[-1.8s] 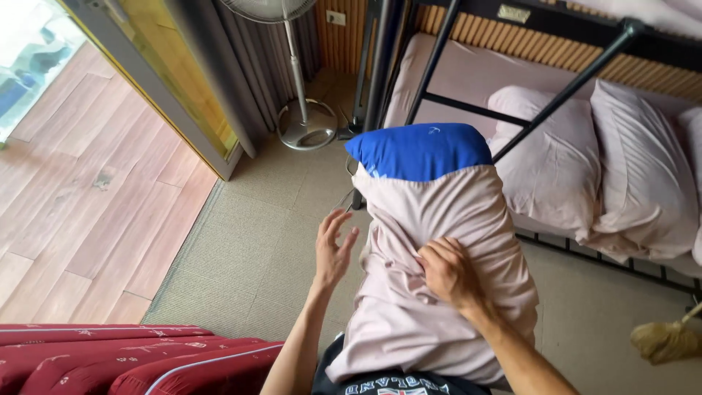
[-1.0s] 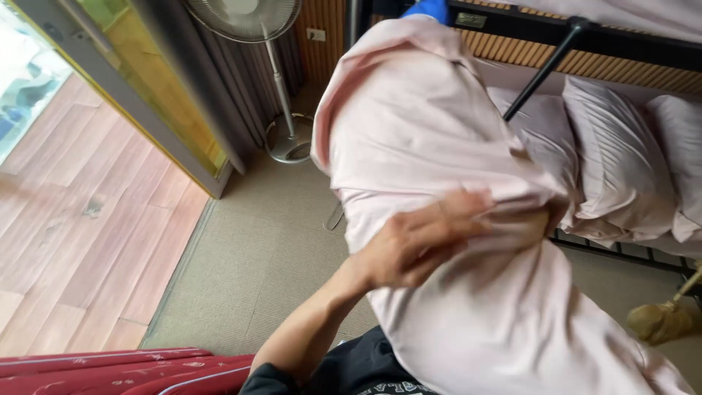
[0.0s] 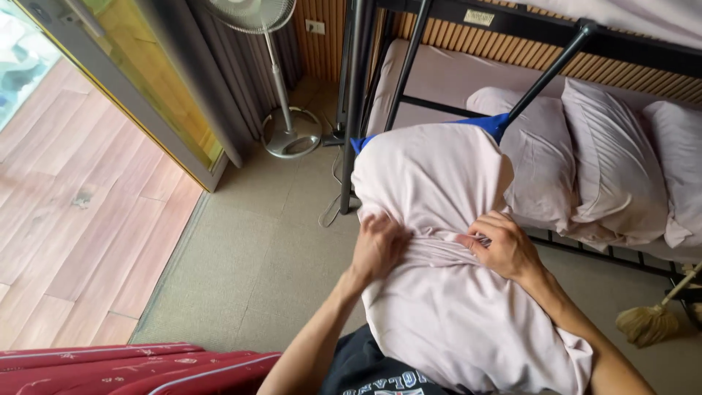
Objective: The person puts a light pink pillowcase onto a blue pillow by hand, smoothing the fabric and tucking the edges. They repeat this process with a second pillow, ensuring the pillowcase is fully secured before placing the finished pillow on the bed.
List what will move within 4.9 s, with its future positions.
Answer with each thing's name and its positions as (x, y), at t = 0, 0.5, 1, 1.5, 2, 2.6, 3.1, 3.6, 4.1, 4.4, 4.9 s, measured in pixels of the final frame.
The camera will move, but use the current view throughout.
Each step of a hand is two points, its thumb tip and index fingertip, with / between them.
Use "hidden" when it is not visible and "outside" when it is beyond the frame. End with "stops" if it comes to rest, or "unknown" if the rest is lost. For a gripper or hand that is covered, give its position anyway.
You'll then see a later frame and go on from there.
blue pillow with sailboat print: (488, 124) (415, 142) (480, 119) (479, 127) (470, 140) (462, 137) (449, 151) (426, 163) (429, 177) (430, 178) (437, 147)
light pink pillowcase: (450, 252) (438, 263) (418, 240) (424, 242) (431, 260) (442, 263) (450, 280) (442, 280) (437, 290) (423, 289) (422, 271)
left hand: (406, 237)/(405, 223) (423, 189)/(420, 185) (452, 213)/(461, 208) (429, 245)/(436, 233) (397, 266)/(390, 237) (423, 263)/(428, 239) (426, 293)/(414, 278) (405, 245)/(395, 243) (435, 274)/(438, 267) (381, 260)/(382, 237) (377, 231)/(365, 196)
right hand: (456, 241)/(471, 239) (508, 184)/(503, 198) (570, 180)/(558, 181) (441, 232)/(447, 209) (431, 276)/(452, 252) (495, 250)/(492, 240) (427, 245)/(431, 227) (458, 232)/(484, 202) (480, 225)/(495, 202) (461, 252)/(485, 229) (502, 236)/(499, 224)

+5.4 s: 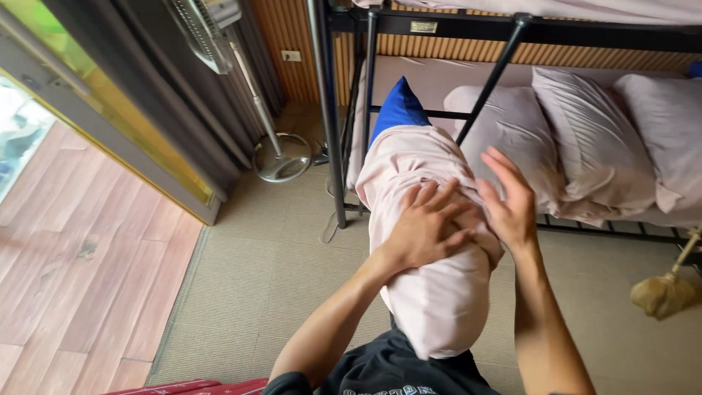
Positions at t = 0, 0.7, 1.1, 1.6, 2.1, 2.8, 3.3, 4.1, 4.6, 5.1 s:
blue pillow with sailboat print: (400, 110) (433, 57) (416, 160) (431, 167) (446, 179) (417, 156) (416, 159) (399, 167) (410, 168) (413, 175)
light pink pillowcase: (428, 236) (441, 226) (405, 266) (411, 282) (414, 288) (428, 242) (434, 256) (429, 266) stops
left hand: (475, 237)/(471, 202) (465, 204)/(445, 151) (480, 304)/(474, 267) (415, 234)/(410, 205) (368, 264)/(357, 231) (388, 237)/(375, 206) (416, 296)/(415, 279) (394, 294)/(390, 285) (387, 257)/(359, 226) (365, 250)/(357, 233)
right hand: (480, 182)/(486, 155) (476, 197)/(478, 178) (492, 239)/(503, 216) (436, 270)/(435, 259) (464, 280)/(487, 282) (469, 219)/(499, 186) (451, 309)/(465, 316) (452, 256)/(471, 222) (487, 241)/(502, 221) (505, 258)/(496, 244)

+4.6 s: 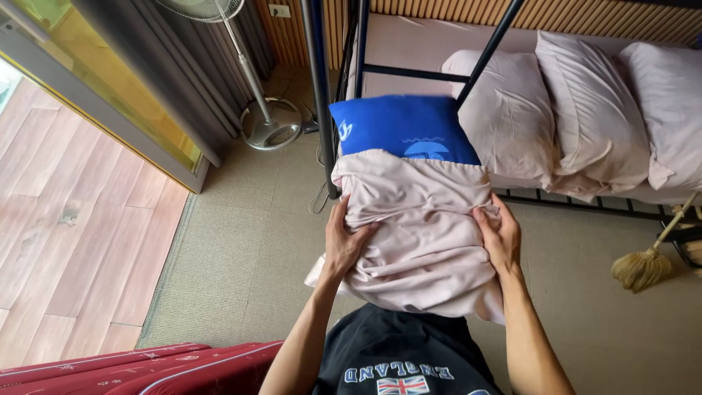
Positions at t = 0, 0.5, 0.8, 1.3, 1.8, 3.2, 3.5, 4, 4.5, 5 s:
blue pillow with sailboat print: (404, 132) (407, 141) (413, 140) (395, 133) (431, 82) (406, 121) (421, 127) (420, 154) stops
light pink pillowcase: (417, 233) (418, 235) (421, 258) (408, 231) (415, 220) (415, 241) (416, 246) (416, 272) (417, 276) (423, 263)
left hand: (378, 225)/(349, 193) (356, 218)/(348, 201) (344, 261)/(342, 252) (357, 207)/(355, 191) (433, 189)/(418, 156) (461, 263)/(458, 234) (418, 238)/(410, 212) (378, 261)/(372, 238) (371, 297)/(334, 251) (363, 310)/(368, 288)
right hand: (480, 209)/(497, 190) (496, 227)/(488, 214) (506, 267)/(505, 275) (416, 228)/(433, 207) (472, 249)/(469, 233) (517, 220)/(521, 192) (448, 244)/(446, 222) (449, 258)/(460, 240) (467, 291)/(488, 257) (469, 320)/(488, 288)

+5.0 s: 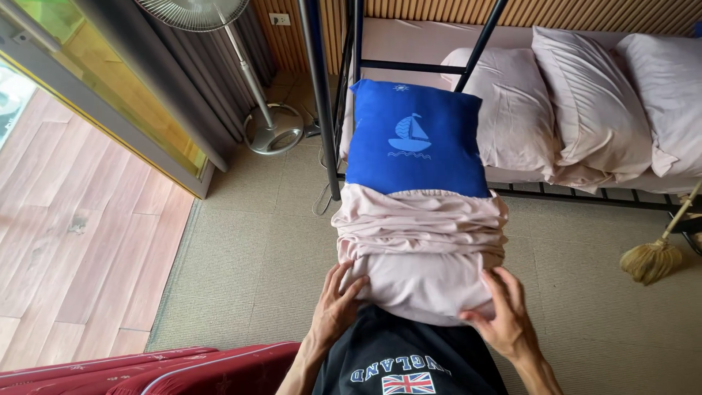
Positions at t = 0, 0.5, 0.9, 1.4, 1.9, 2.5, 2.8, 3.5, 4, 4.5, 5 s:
blue pillow with sailboat print: (415, 145) (384, 143) hidden hidden hidden (368, 135) (363, 142) (340, 172) (322, 165) (361, 144) (410, 151)
light pink pillowcase: (420, 252) (410, 205) (420, 160) (425, 147) (434, 110) (407, 184) (406, 193) (434, 203) (389, 193) (403, 201) (424, 214)
left hand: (362, 301)/(366, 279) (360, 221)/(365, 200) (372, 126)/(373, 118) (367, 92)/(373, 80) (324, 20)/(338, 8) (365, 186)/(358, 162) (387, 219)/(378, 185) (345, 203)/(345, 208) (368, 210)/(358, 196) (374, 231)/(365, 204) (363, 234)/(374, 215)
right hand: (467, 307)/(486, 274) (472, 209)/(477, 199) (491, 127)/(485, 120) (506, 108)/(501, 97) (577, 25)/(558, 36) (488, 85)/(491, 95) (480, 99)/(482, 105) (588, 179)/(590, 188) (419, 177)/(421, 172) (480, 222)/(479, 223) (488, 238)/(494, 236)

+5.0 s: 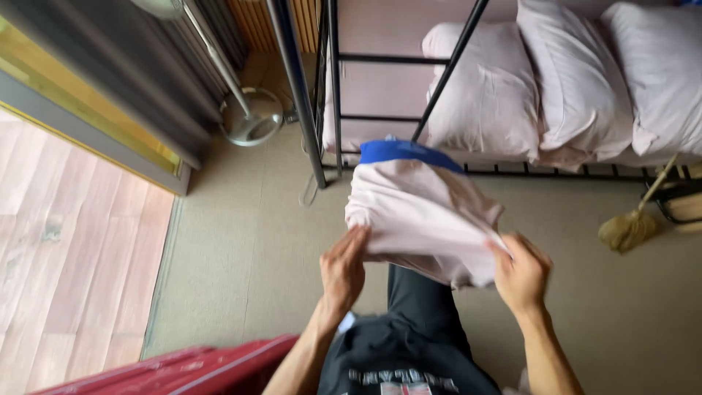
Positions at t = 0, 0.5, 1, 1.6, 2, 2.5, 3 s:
blue pillow with sailboat print: (404, 154) (393, 155) (392, 159) (396, 168) (345, 125) (356, 177) (370, 183)
light pink pillowcase: (422, 222) (421, 229) (407, 223) (403, 253) (426, 213) (387, 268) (387, 285)
left hand: (358, 246)/(369, 226) (375, 296)/(378, 284) (395, 269)/(389, 228) (344, 271)/(344, 224) (389, 193)/(375, 152) (453, 261)/(461, 250) (448, 344)/(468, 335)
right hand: (490, 244)/(496, 242) (456, 259)/(452, 239) (479, 255)/(464, 247) (478, 268)/(452, 239) (440, 258)/(439, 236) (482, 265)/(482, 258) (416, 197)/(417, 191)

